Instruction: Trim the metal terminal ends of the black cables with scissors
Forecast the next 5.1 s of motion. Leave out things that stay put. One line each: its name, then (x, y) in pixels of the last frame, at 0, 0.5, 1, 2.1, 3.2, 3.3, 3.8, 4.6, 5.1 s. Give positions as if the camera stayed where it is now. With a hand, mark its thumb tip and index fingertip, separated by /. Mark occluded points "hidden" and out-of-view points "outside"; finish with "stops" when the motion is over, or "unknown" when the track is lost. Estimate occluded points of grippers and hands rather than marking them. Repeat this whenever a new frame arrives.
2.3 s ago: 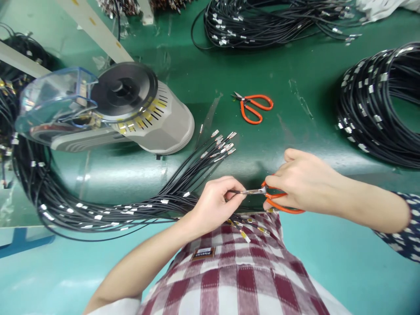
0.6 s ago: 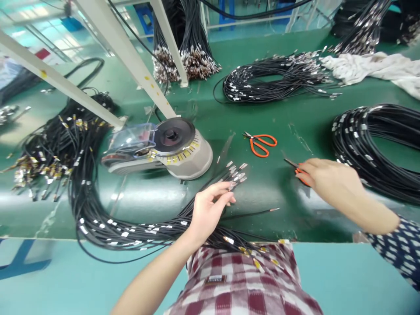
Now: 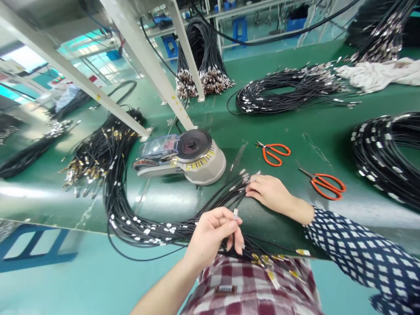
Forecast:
black cable with metal terminal: (236, 216) (236, 214) (231, 212) (233, 215) (232, 214) (233, 213) (232, 214) (232, 207) (231, 209)
small piece of yellow tape: hidden hidden hidden hidden hidden (211, 151) (217, 167) (233, 207) (231, 208)
left hand: (239, 218)/(236, 222) (242, 217)/(235, 221) (238, 214)/(233, 222) (238, 216)/(234, 225) (239, 218)/(236, 223) (239, 218)/(236, 222) (238, 217)/(234, 212) (236, 210)/(238, 201) (235, 211)/(237, 200)
right hand: (248, 192)/(250, 193) (235, 213)/(238, 215) (231, 212)/(237, 215) (235, 216)/(234, 216) (212, 144)/(216, 154) (209, 140)/(214, 154) (217, 170)/(223, 172) (233, 207)/(240, 212) (230, 206)/(237, 213)

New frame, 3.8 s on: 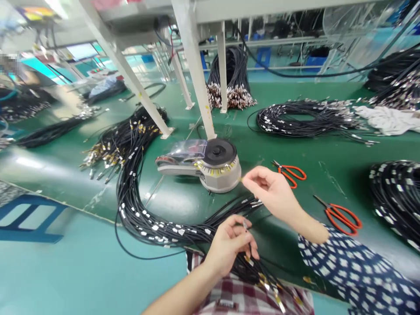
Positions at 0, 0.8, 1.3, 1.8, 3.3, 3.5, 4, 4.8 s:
small piece of yellow tape: (241, 179) (248, 222) (246, 223) (244, 222) (246, 221) (245, 221) (243, 223) (251, 228)
left hand: (254, 233)/(247, 227) (252, 225)/(253, 217) (251, 226)/(251, 216) (249, 225)/(249, 215) (251, 227)/(247, 232) (252, 230)/(245, 230) (247, 227)/(246, 231) (258, 232)/(253, 238)
right hand: (242, 181)/(245, 185) (250, 222)/(254, 228) (247, 220)/(251, 228) (245, 220)/(250, 227) (247, 222)/(250, 225) (250, 225)/(253, 229) (246, 223)/(245, 222) (262, 209)/(261, 214)

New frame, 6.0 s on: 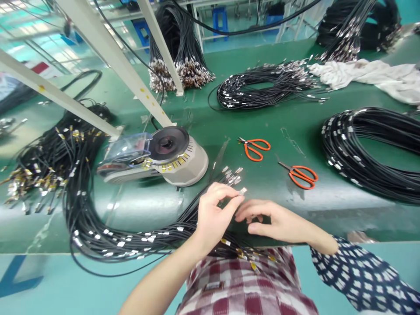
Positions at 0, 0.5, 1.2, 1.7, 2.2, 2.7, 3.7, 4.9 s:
black cable with metal terminal: (241, 192) (224, 205) (215, 212) (217, 211) (227, 212) (227, 213) (228, 214) (223, 211)
small piece of yellow tape: hidden hidden (187, 152) (207, 183) (227, 212) (227, 214) (228, 214) (223, 212)
left hand: (242, 196)/(241, 201) (232, 207)/(225, 206) (220, 215)/(217, 221) (222, 215)/(221, 214) (232, 216)/(230, 206) (232, 219)/(230, 207) (231, 219)/(230, 207) (229, 218)/(222, 220)
right hand: (247, 229)/(238, 225) (244, 226)/(242, 230) (186, 148)/(195, 158) (203, 185)/(213, 187) (227, 213)/(234, 217) (229, 211)/(235, 217) (231, 212)/(235, 218) (227, 210)/(229, 215)

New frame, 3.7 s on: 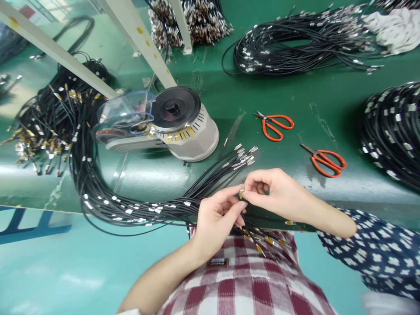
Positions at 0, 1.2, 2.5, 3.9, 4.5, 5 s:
orange-handled scissors: (324, 161) (324, 161) (324, 161) (326, 169) (319, 208) (316, 215)
black cable with metal terminal: (241, 195) (237, 192) (245, 207) (268, 190) (271, 200) (270, 208)
small piece of yellow tape: (241, 196) (237, 193) (245, 206) hidden hidden hidden
left hand: (245, 201)/(244, 189) (243, 200)/(235, 201) (250, 213)/(247, 217) (272, 183)/(271, 194) (269, 202)/(273, 203) (266, 208)/(269, 211)
right hand: (246, 194)/(250, 200) (242, 191)/(243, 197) (247, 202)/(246, 206) (333, 173)/(331, 163) (310, 224)/(309, 207) (311, 212)/(330, 217)

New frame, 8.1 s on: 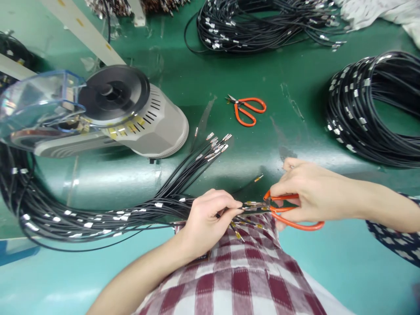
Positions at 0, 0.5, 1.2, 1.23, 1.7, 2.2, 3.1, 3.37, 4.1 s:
orange-handled scissors: (283, 210) (284, 212) (285, 212) (285, 212) (286, 213) (282, 215) (274, 205) (281, 211) (284, 215)
right hand: (275, 209)/(298, 206) (279, 205)/(302, 206) (279, 208)/(300, 208) (280, 207)/(300, 207) (281, 213)/(304, 207) (276, 235)/(297, 228) (265, 217)/(280, 216) (275, 213)/(296, 210) (281, 208)/(302, 209)

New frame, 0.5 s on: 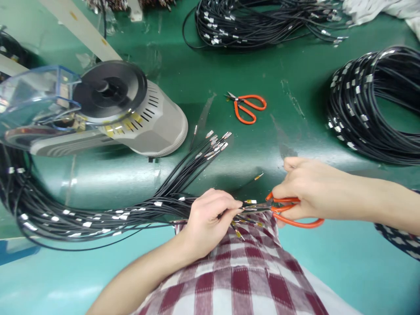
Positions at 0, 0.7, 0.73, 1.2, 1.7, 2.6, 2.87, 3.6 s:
orange-handled scissors: (285, 210) (286, 210) (286, 210) (286, 211) (283, 213) (275, 204) (282, 209) (284, 213)
right hand: (279, 203)/(302, 204) (279, 206)/(300, 206) (280, 206)/(301, 206) (281, 211)/(304, 205) (276, 233)/(297, 227) (266, 215)/(280, 215) (276, 212)/(297, 208) (281, 206)/(303, 207)

